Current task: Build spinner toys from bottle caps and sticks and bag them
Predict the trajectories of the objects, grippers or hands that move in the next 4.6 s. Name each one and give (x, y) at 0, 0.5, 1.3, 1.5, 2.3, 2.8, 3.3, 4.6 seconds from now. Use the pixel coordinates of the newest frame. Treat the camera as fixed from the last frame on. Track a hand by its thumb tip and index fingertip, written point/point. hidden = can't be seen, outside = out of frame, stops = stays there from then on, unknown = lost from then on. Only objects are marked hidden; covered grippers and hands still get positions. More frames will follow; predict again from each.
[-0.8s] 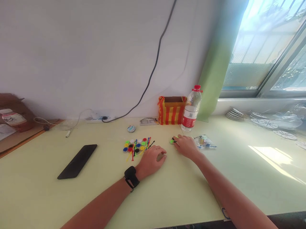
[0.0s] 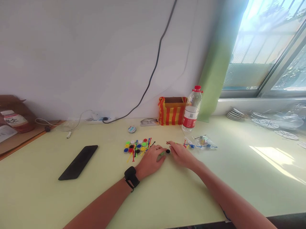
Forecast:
black arrow stick: (169, 144) (171, 148) (172, 154) stops
right hand: (172, 148)/(166, 144) (177, 147)/(172, 141) (176, 145)/(168, 138) (173, 146)/(165, 138) (172, 146)/(163, 140) (170, 149)/(162, 144) (169, 150)/(165, 147) (169, 148)/(169, 149)

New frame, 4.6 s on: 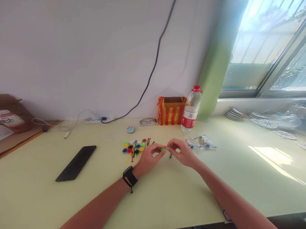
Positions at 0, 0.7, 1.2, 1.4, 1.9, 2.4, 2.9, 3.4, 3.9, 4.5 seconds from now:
green bottle cap: (164, 149) (164, 148) (164, 147) (164, 148) (164, 147) (164, 147) (164, 147) (176, 140) hidden hidden
black bottle cap: hidden hidden hidden hidden hidden hidden hidden (164, 147) (162, 152) (155, 141)
green arrow stick: (163, 148) (165, 151) (164, 147) (165, 148) (163, 148) (164, 149) (165, 148) (176, 140) hidden hidden
black arrow stick: (171, 156) (171, 156) (171, 156) (171, 156) (171, 156) (171, 156) (171, 156) (171, 156) (169, 153) (165, 148)
left hand: (166, 151)/(168, 148) (163, 147)/(162, 145) (163, 147)/(162, 145) (163, 148)/(162, 145) (162, 146)/(161, 145) (162, 147)/(161, 146) (165, 149)/(163, 147) (166, 158)/(169, 149) (165, 154)/(168, 151) (160, 147)/(158, 140)
right hand: (168, 148)/(168, 149) (169, 147)/(167, 137) (169, 145)/(175, 151) (166, 150)/(167, 146) (168, 149)/(166, 136) (167, 150)/(172, 154) (166, 150)/(167, 151) (176, 143)/(178, 145) (175, 150)/(171, 151) (173, 144)/(170, 147)

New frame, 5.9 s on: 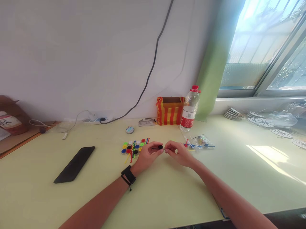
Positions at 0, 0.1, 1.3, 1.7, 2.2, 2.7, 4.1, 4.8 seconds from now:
green bottle cap: hidden hidden (176, 144) hidden hidden hidden (167, 150) (164, 154)
black bottle cap: (160, 147) (160, 147) (160, 149) (160, 149) (162, 147) (161, 145) hidden (159, 157)
black arrow stick: (159, 149) (159, 149) (159, 150) (158, 151) (163, 148) (162, 146) (163, 156) (162, 158)
red spinner toy: (186, 144) (186, 144) (186, 144) (186, 144) (186, 144) hidden (170, 155) (170, 156)
blue spinner toy: (193, 146) (193, 146) (193, 146) (193, 146) (193, 146) (193, 146) hidden (173, 149)
left hand: (164, 151)/(163, 146) (164, 151)/(164, 146) (165, 152)/(164, 150) (165, 152)/(163, 151) (162, 148)/(161, 145) (160, 145)/(159, 142) (170, 166)/(168, 144) (162, 160)/(170, 149)
right hand: (167, 150)/(166, 151) (167, 150)/(166, 151) (167, 153)/(165, 154) (166, 152)/(166, 153) (168, 145)/(165, 144) (167, 145)/(174, 156) (172, 149)/(168, 145) (173, 145)/(168, 143)

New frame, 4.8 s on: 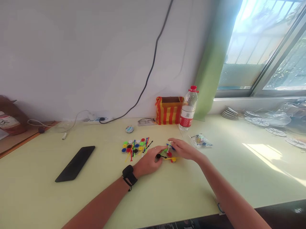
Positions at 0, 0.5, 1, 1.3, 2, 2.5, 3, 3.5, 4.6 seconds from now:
green arrow stick: (164, 153) (161, 158) stops
black arrow stick: (162, 156) (159, 153) (154, 153) stops
blue spinner toy: (173, 148) (168, 155) stops
small clear plastic bag: hidden hidden hidden (126, 128) (158, 120) (159, 128) (157, 127) stops
left hand: (161, 159)/(169, 148) (157, 154)/(166, 144) (130, 133)/(132, 130) (130, 130)/(131, 128) (156, 121)/(153, 118) (157, 126)/(156, 128) (149, 121)/(147, 124) (151, 129)/(149, 130) (153, 132)/(151, 133)
right hand: (172, 145)/(167, 142) (168, 147)/(164, 147) (168, 146)/(165, 147) (169, 146)/(166, 146) (162, 131)/(161, 127) (164, 138)/(166, 137) (167, 137)/(170, 137) (169, 130)/(172, 130) (169, 127)/(169, 127)

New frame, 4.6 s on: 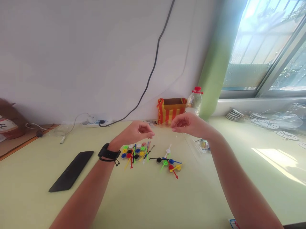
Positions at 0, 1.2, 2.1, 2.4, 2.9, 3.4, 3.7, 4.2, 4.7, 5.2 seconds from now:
small clear plastic bag: (159, 132) (156, 138) hidden hidden (156, 145) (154, 138) (151, 135) (153, 135) (158, 143) (148, 138)
left hand: (156, 136)/(154, 137) (160, 143)/(169, 135) (163, 169)/(177, 147) (160, 165)/(174, 149) (155, 154)/(166, 145) (151, 141)/(157, 133) (149, 136)/(147, 138) (154, 139)/(159, 129) unknown
right hand: (173, 132)/(173, 131) (170, 161)/(147, 143) (172, 193)/(153, 171) (182, 191)/(146, 160) (176, 153)/(159, 150) (189, 170)/(158, 139) (190, 162)/(162, 134) (186, 171)/(158, 143) (176, 150)/(163, 143) (169, 156)/(167, 154)

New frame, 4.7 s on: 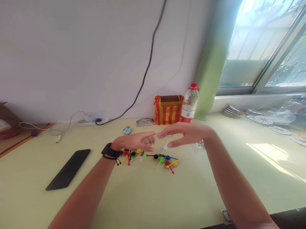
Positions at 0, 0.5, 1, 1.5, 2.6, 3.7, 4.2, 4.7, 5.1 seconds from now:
green bottle cap: (162, 159) (162, 159) (162, 159) (162, 159) (162, 159) (162, 159) (162, 159) (163, 153) (169, 137)
black bottle cap: (156, 156) (156, 156) (156, 156) (156, 156) (163, 144) (158, 132) (154, 137) (149, 135) (149, 134)
green arrow stick: (160, 162) (160, 162) (160, 162) (160, 162) (160, 162) (160, 162) (160, 162) (164, 153) (169, 136)
black arrow stick: (153, 156) (153, 156) (153, 156) (153, 156) (163, 144) (159, 130) (155, 137) (151, 133) (150, 133)
blue spinner toy: (168, 158) (168, 158) (168, 158) (168, 158) (168, 158) (168, 158) (168, 158) (168, 158) (170, 143)
white spinner toy: (165, 148) (165, 147) (171, 124) (158, 132) (141, 139) (152, 143) (149, 143) (146, 140) (145, 140)
small clear plastic bag: (153, 140) (144, 135) (144, 136) hidden (143, 132) (154, 138) (151, 139) (148, 136) (148, 136)
right hand: (171, 147)/(158, 140) (166, 153)/(164, 152) (171, 119)/(172, 118) (165, 119)/(165, 121) (164, 143)/(162, 143) (160, 126)/(162, 125) (169, 116)/(171, 126) (167, 160)/(167, 154) (172, 135)/(171, 137)

